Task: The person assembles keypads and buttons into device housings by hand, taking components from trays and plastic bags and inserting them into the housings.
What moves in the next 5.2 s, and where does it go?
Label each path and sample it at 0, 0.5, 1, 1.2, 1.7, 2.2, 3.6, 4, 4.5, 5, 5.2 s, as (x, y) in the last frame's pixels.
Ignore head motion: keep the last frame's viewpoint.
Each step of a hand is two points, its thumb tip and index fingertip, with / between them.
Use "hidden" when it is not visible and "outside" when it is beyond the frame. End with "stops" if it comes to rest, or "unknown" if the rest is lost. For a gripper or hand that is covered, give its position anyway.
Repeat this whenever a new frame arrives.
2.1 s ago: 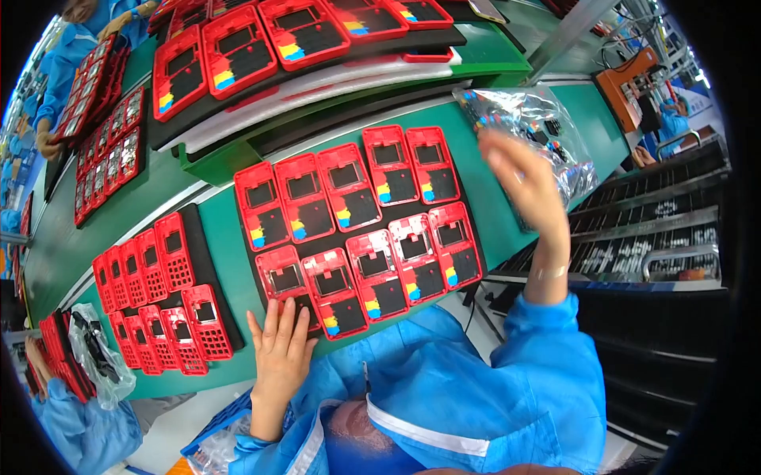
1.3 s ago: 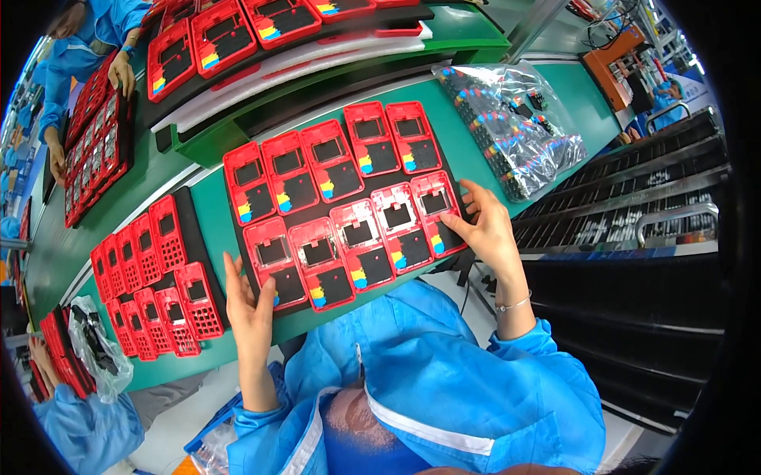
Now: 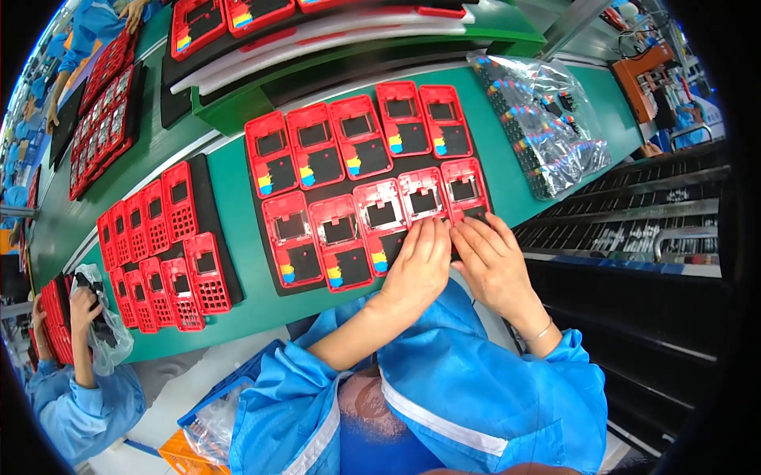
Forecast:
left hand: (437, 261)/(440, 226) (402, 298)/(415, 266) (337, 298)/(318, 257) (339, 299)/(317, 257) (342, 299)/(313, 252) (350, 251)/(339, 208) (424, 183)/(427, 142) stops
right hand: (460, 263)/(457, 228) (444, 270)/(442, 236) (365, 305)/(346, 279) (357, 312)/(342, 283) (385, 292)/(381, 260) (380, 191)/(383, 156) (444, 160)/(449, 136) (446, 160)/(446, 140) (453, 148)/(449, 133) (455, 154)/(451, 137) (486, 117)/(478, 106)

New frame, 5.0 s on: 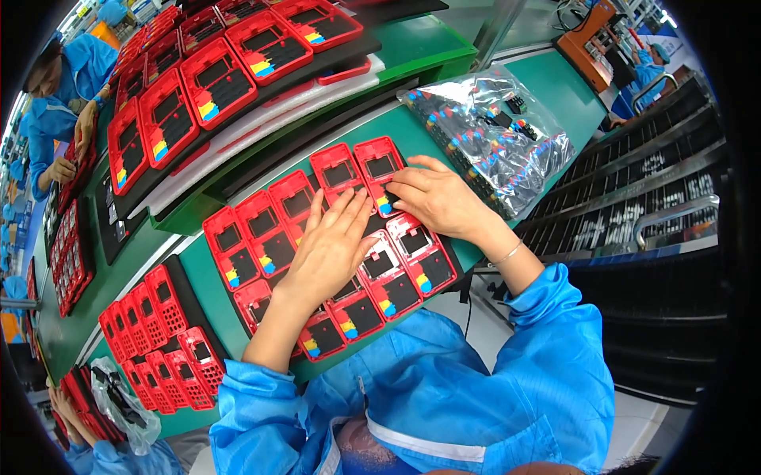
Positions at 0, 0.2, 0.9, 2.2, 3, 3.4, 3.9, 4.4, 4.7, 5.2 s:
black tray of red housings with keypads: (329, 246) (329, 246) (329, 246) (384, 271) (235, 48) (218, 34) stops
black tray of red phone housings: (158, 344) (158, 344) (158, 344) (158, 344) (158, 344) (158, 344) (196, 324) (320, 262) (327, 246) (324, 246)
left hand: (374, 240)/(368, 198) (372, 240)/(368, 198) (402, 210)/(401, 184) (290, 412)/(216, 335) (125, 122)/(106, 90) (104, 318)/(89, 308) (136, 363)/(136, 352) (282, 364)/(220, 326) (349, 367)/(326, 327) (347, 360)/(316, 320)
right hand: (398, 205)/(391, 189) (420, 162)/(409, 151) (420, 186)/(413, 169) (563, 250)/(556, 175) outside (493, 24)/(477, 10) (317, 312)/(301, 282) (410, 288)/(426, 231) (379, 324)/(370, 267) (488, 144)/(485, 123)

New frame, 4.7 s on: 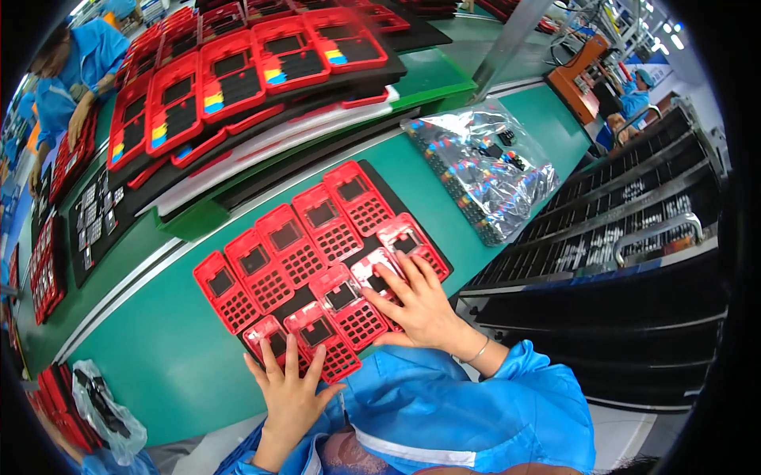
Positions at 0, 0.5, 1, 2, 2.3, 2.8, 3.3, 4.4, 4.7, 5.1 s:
stack of black keypads with colored buttons: hidden hidden hidden hidden hidden (504, 168) (504, 167) (375, 326) (280, 335) (253, 346)
left hand: (341, 387)/(319, 348) (340, 381)/(311, 340) outside/(382, 474) outside outside outside/(325, 471) outside/(316, 461) (342, 333)/(327, 266) (251, 330)/(252, 295) (220, 347)/(222, 316)
right hand: (373, 346)/(366, 290) (482, 175)/(481, 155) (527, 165)/(524, 159) (515, 196)/(514, 184) (514, 196)/(515, 181) (513, 195)/(513, 178) (512, 192)/(510, 171) (384, 347)/(339, 299) (310, 358)/(292, 315) (283, 363)/(271, 345)

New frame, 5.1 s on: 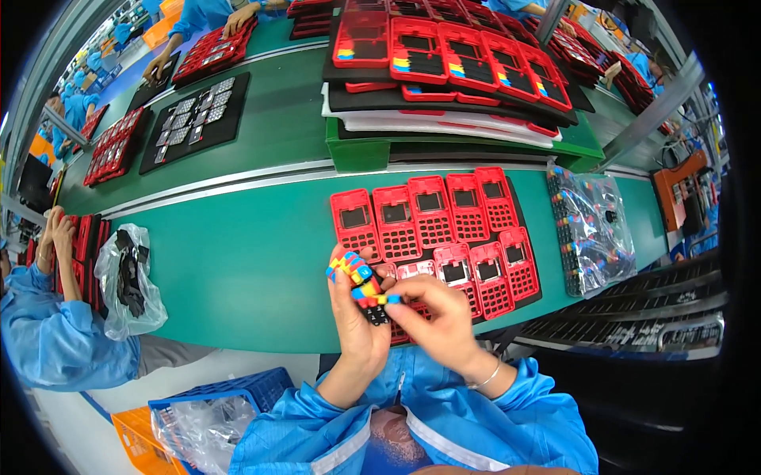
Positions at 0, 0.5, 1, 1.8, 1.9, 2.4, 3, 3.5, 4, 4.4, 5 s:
stack of black keypads with colored buttons: (360, 286) (320, 298) (321, 299) (319, 289) (319, 283) stops
black keypad with colored buttons: (384, 299) (360, 232) (364, 249) stops
black keypad with colored buttons: hidden hidden hidden (332, 308) (334, 306) (401, 244) (396, 245) (398, 243) stops
left hand: (332, 272)/(339, 248) (288, 280)/(302, 258) (291, 279)/(306, 256) (290, 280)/(302, 257) (288, 281)/(298, 257) (290, 279)/(300, 255) (290, 278)/(300, 254) (292, 275)/(302, 252) (293, 276)/(305, 253) (306, 278)/(307, 252) (299, 279)/(308, 256)
right hand: (393, 309)/(392, 289) (371, 250)/(360, 233) (366, 272)/(359, 253) (338, 318)/(333, 281) (351, 309)/(346, 284) (410, 243)/(403, 228) (416, 259)/(404, 242) (390, 256)/(382, 241) (384, 266)/(381, 253) (342, 303)/(343, 259) (521, 163)/(522, 145)

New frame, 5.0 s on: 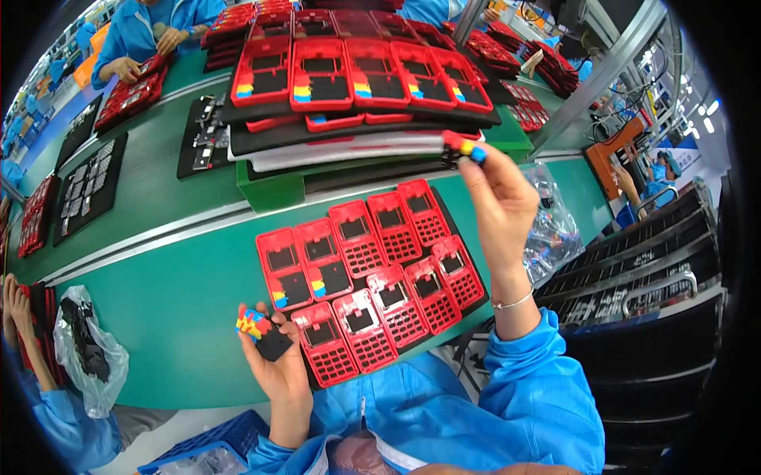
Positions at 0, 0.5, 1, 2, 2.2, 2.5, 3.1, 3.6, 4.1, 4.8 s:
stack of black keypads with colored buttons: (263, 331) (268, 331) (266, 331) (280, 318) (280, 319) (265, 325) (265, 325) (275, 325) (286, 330) (270, 333)
black keypad with colored buttons: (461, 151) (365, 260) stops
black keypad with colored buttons: hidden hidden hidden (302, 327) (316, 321) (406, 240) (400, 247) stops
black keypad with colored buttons: hidden hidden hidden hidden hidden hidden hidden hidden (331, 324) (433, 232)
left hand: (238, 335)/(241, 308) (241, 330)/(247, 303) (239, 330)/(245, 303) (274, 323)/(259, 294) (275, 322)/(261, 296) (259, 330)/(247, 301) (256, 329)/(248, 301) (250, 330)/(254, 301) (267, 334)/(267, 302) (254, 334)/(250, 307)
right hand: (445, 178)/(443, 159) (378, 274)/(363, 253) (379, 270)/(364, 252) (324, 326)/(316, 293) (322, 331)/(314, 304) (416, 240)/(408, 229) (404, 240)/(398, 225) (405, 254)/(401, 243) (342, 332)/(337, 310) (437, 245)/(431, 232)

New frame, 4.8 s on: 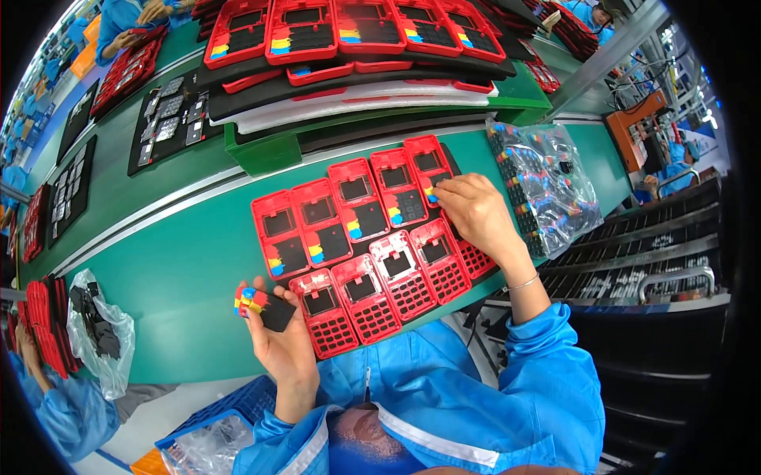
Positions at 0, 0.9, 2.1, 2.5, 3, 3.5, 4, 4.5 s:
stack of black keypads with colored buttons: (264, 308) (267, 314) (259, 318) (275, 321) (296, 329) (278, 324) (283, 325) (338, 333)
black keypad with colored buttons: hidden (296, 317) (327, 338) stops
black keypad with colored buttons: hidden hidden hidden hidden (313, 315) (367, 324) (369, 321) hidden
left hand: (247, 311)/(243, 282) (255, 324)/(251, 294) (238, 327)/(243, 297) (257, 335)/(256, 300) (274, 340)/(281, 299) (252, 335)/(258, 297) (253, 335)/(265, 299) (313, 343)/(321, 292)
right hand: (445, 205)/(438, 191) (311, 326)/(298, 294) (341, 354)/(333, 335) (322, 347)/(314, 326) (327, 326)/(315, 294) (393, 344)/(377, 330) (393, 341)/(378, 328) (363, 338)/(355, 311)

